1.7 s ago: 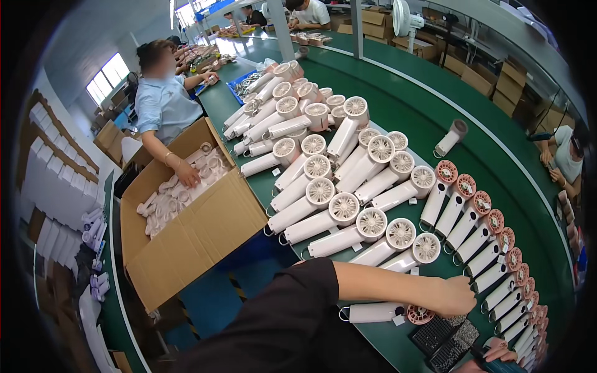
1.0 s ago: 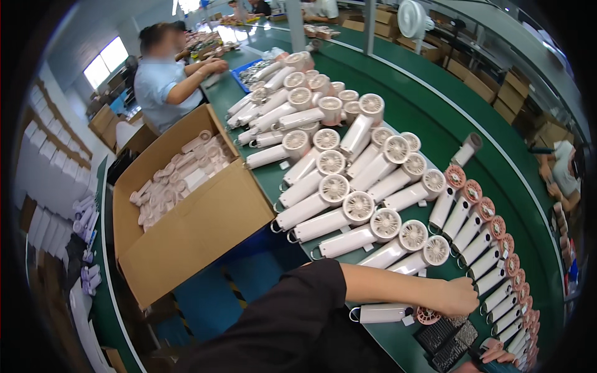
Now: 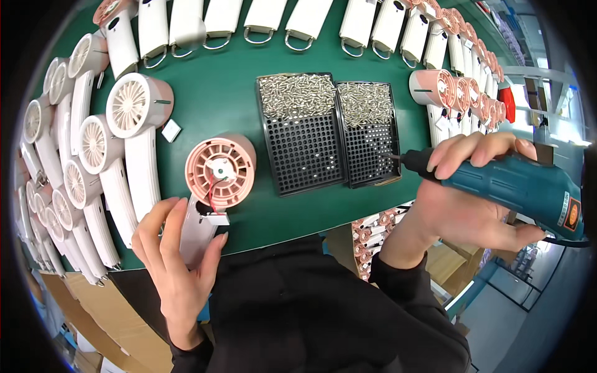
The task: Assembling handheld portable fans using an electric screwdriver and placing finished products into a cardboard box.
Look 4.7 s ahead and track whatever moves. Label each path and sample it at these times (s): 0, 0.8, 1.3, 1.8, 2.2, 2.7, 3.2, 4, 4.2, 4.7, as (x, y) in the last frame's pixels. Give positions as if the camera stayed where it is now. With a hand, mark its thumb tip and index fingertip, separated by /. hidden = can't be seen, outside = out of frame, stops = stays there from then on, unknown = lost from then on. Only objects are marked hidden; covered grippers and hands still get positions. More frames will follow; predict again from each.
teal electric screwdriver: (504, 184) (485, 153) (512, 221) (174, 337) (142, 203) (333, 187) (384, 256) (490, 164) (421, 129) (408, 110)
white and pink handheld fan: (207, 205) (208, 207) (241, 202) (254, 201) (259, 195) (272, 191) (261, 196) (198, 194) (196, 189) (190, 184)
left hand: (213, 239)/(180, 203) (214, 229)/(185, 190) (217, 241)/(206, 200) (213, 247)/(226, 207) (214, 239)/(225, 199) (241, 239)/(210, 192) (233, 244)/(207, 197) (211, 231)/(179, 196) (214, 228)/(179, 191) (209, 225)/(176, 195)
right hand: (537, 251)/(528, 136) (528, 224)/(495, 103) (542, 316)/(558, 169) unknown

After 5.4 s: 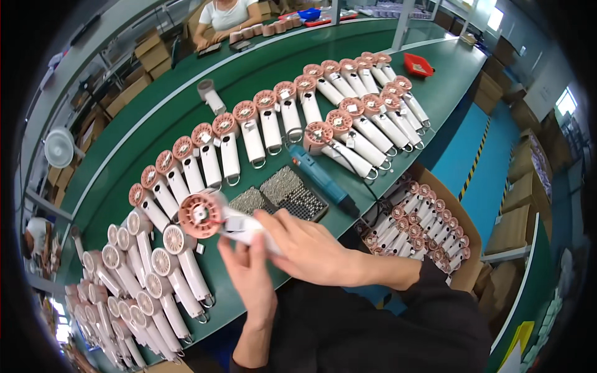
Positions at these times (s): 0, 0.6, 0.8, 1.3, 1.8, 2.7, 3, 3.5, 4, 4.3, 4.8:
teal electric screwdriver: (322, 180) (322, 180) (322, 180) (322, 180) (322, 180) (322, 180) (322, 180) (322, 180) (311, 172) (326, 169) (408, 177)
white and pink handheld fan: (229, 224) (434, 79) (416, 75) hidden hidden hidden hidden hidden hidden hidden hidden
white and pink handheld fan: (212, 97) (212, 97) (212, 97) (212, 97) (212, 97) (220, 70) (196, 93) (237, 235) (228, 268) (230, 265) (227, 262)
left hand: (259, 239)/(235, 222) (289, 290)/(276, 271) (295, 290)/(284, 271) (293, 291)/(296, 265) (297, 280)/(294, 258) (296, 279)/(294, 258) (305, 285)/(301, 265) (233, 291)/(223, 265) (228, 277)/(213, 266) (229, 267)/(214, 261) (231, 261)/(207, 254)
right hand: (274, 256)/(264, 212) (429, 93)/(435, 93) (417, 87)/(421, 88) (424, 78)/(425, 79) (260, 45)/(266, 35) (224, 74)/(232, 66) (203, 109)/(214, 94) (221, 261)/(230, 234) (305, 188)/(310, 172) (321, 179)/(331, 168) (381, 165)/(384, 155)

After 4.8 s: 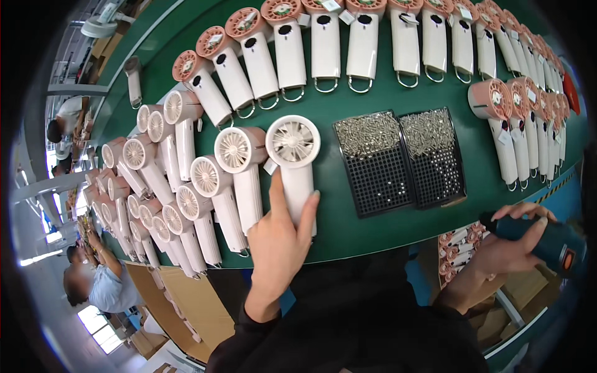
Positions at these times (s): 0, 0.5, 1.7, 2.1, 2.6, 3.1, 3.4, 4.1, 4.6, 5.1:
teal electric screwdriver: (541, 241) (534, 190) (497, 218) (480, 221) (449, 294) (405, 300) (372, 291) hidden hidden hidden
white and pink handheld fan: (296, 173) (283, 174) (323, 165) (324, 163) (325, 164) (323, 157) (318, 156) (327, 155) (329, 153) (325, 157)
left hand: (313, 198)/(279, 174) (301, 200)/(270, 180) (336, 204)/(312, 163) (337, 203)/(312, 161) (337, 200)/(315, 158) (343, 196)/(321, 155) (350, 192)/(327, 155) (354, 186)/(334, 150) (352, 186)/(333, 151) (350, 184)/(329, 147)
right hand: (542, 220)/(546, 206) (521, 178)/(527, 161) (497, 191)/(503, 144) (462, 182)/(475, 146) (470, 335)/(483, 262) (393, 324)/(422, 270) (359, 313)/(381, 275) (373, 332)/(386, 274) (360, 301)/(379, 267) (360, 286)/(379, 260)

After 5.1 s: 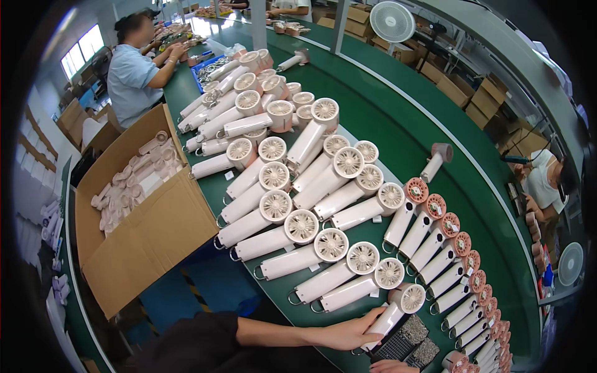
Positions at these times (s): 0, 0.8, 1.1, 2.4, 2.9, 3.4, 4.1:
left hand: (382, 335)/(388, 308) (385, 337)/(390, 310) (385, 338)/(390, 311) (378, 342)/(383, 313) (383, 339)/(389, 310) (376, 334)/(385, 307) (395, 311)/(395, 298)

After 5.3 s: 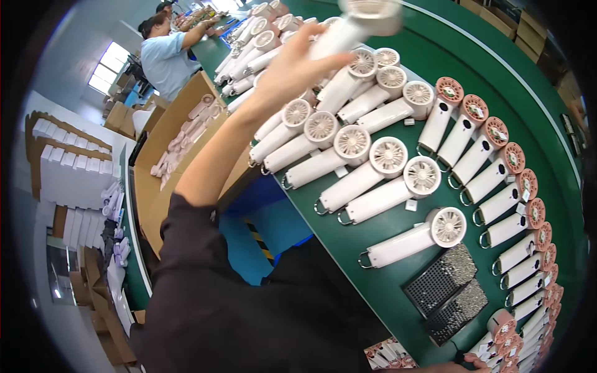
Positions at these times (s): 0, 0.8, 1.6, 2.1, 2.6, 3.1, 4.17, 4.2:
teal electric screwdriver: (464, 364) (463, 363) outside outside outside outside outside outside
white and pink handheld fan: (415, 240) (415, 240) (415, 240) (415, 240) (410, 236) (406, 250) (395, 266) (394, 266)
white and pink handheld fan: (350, 30) (320, 77) (294, 74) hidden hidden hidden hidden hidden
left hand: (353, 63)/(332, 41) (310, 94)/(297, 81) (310, 95)/(297, 70) (356, 198)/(363, 180) (384, 265)/(394, 231) (385, 272)/(394, 247) (367, 288)/(381, 260) (366, 288)/(380, 261)
right hand: (492, 370)/(479, 362) (493, 369)/(497, 368) outside outside outside/(488, 370) outside/(482, 367) outside outside

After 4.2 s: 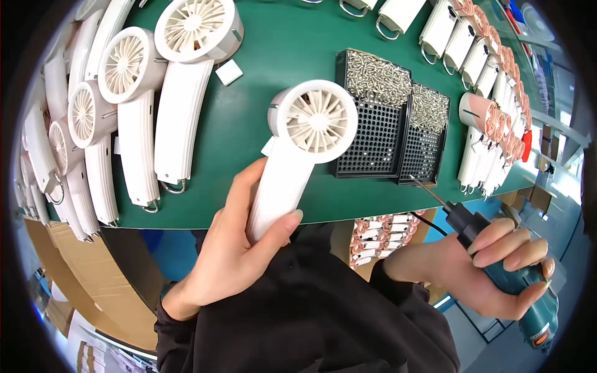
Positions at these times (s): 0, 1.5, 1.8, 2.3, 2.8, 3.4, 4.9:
teal electric screwdriver: (506, 270) (445, 320) (461, 316) (466, 307) (431, 312) (446, 313) (435, 342)
white and pink handheld fan: (293, 160) (274, 194) stops
left hand: (292, 220)/(272, 168) (231, 230)/(283, 199) (233, 228)/(285, 200) (234, 235)/(282, 203) (235, 231)/(281, 199) (232, 233)/(282, 200) (238, 230)/(275, 200)

